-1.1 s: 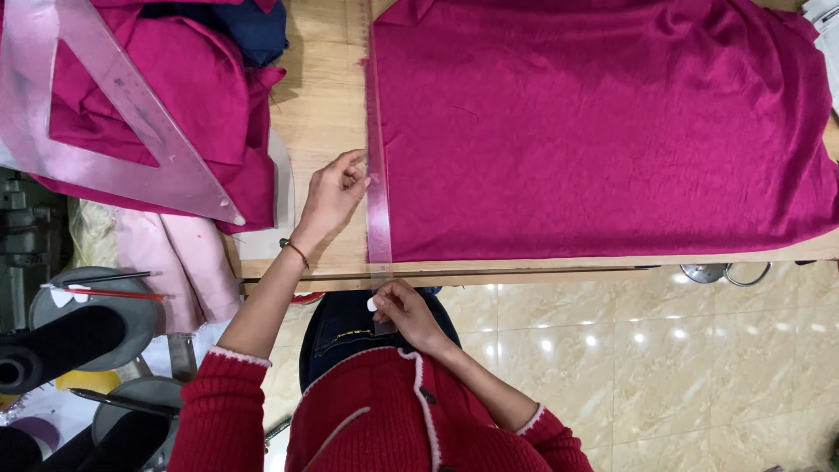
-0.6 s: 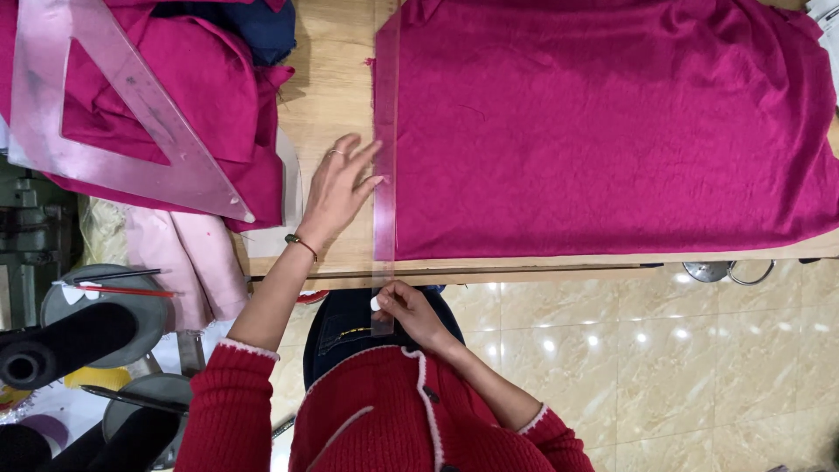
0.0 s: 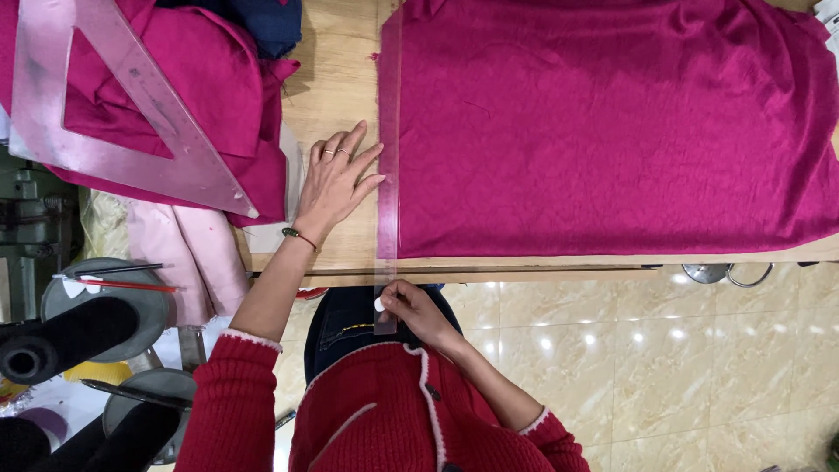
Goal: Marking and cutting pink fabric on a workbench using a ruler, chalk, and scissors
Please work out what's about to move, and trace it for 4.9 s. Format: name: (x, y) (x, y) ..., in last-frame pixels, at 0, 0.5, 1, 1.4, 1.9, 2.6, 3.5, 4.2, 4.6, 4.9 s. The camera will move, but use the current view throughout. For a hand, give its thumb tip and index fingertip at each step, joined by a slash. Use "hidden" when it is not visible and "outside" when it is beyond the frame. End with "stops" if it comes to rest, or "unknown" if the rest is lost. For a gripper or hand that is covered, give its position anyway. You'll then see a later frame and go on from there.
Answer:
clear straight ruler: (388, 142) (389, 145) (389, 146) (387, 144) (394, 146) (393, 147) (390, 146) (393, 147) (394, 163) (553, 230)
white tailor's chalk: (379, 304) (379, 305) (383, 303) (399, 301) (414, 101) (406, 171) (406, 285) (393, 291) (387, 319) (514, 291)
left hand: (382, 177)/(381, 149) (387, 178)/(384, 147) (386, 179)/(387, 148) (387, 177)/(388, 147) (396, 174)/(397, 104) (395, 178)/(396, 101) (390, 224)/(389, 153) (401, 217)/(391, 155) (402, 231)/(398, 203) (431, 271)/(432, 266)
right hand: (384, 296)/(381, 303) (383, 297)/(382, 304) (386, 297)/(386, 303) (402, 293)/(404, 292) (418, 97)/(419, 95) (412, 166)/(410, 166) (405, 283)/(405, 283) (395, 287)/(393, 292) (387, 306)/(388, 308) (513, 294)/(517, 292)

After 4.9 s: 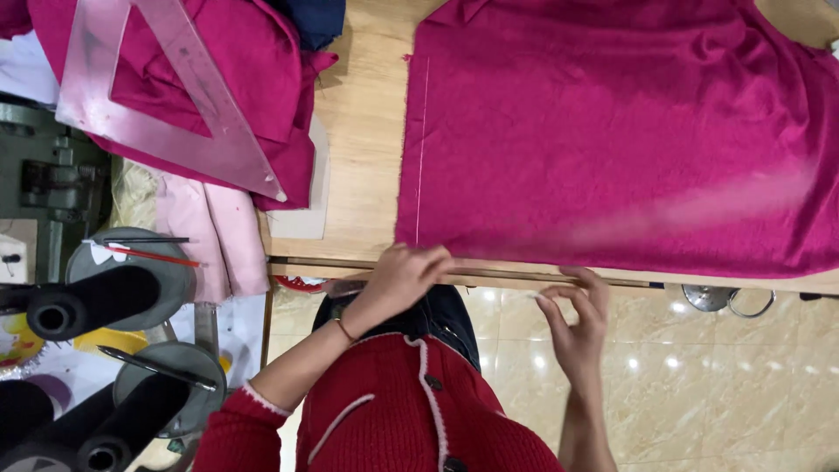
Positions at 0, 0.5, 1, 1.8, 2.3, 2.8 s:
clear straight ruler: (577, 237) (532, 300) (527, 237) (509, 233) (479, 226) (493, 228)
white tailor's chalk: (534, 295) (559, 317) (575, 252) (556, 248) (517, 241) (525, 236)
left hand: (452, 269)/(452, 265) (482, 288)/(467, 280) (388, 229)/(384, 221) (381, 223)/(373, 208) (382, 224)/(372, 201) (407, 235)/(402, 209)
right hand: (532, 297)/(536, 296) (559, 317)/(561, 315) (576, 251)/(578, 250) (557, 246)/(558, 244) (518, 239)/(520, 238) (527, 234)/(529, 237)

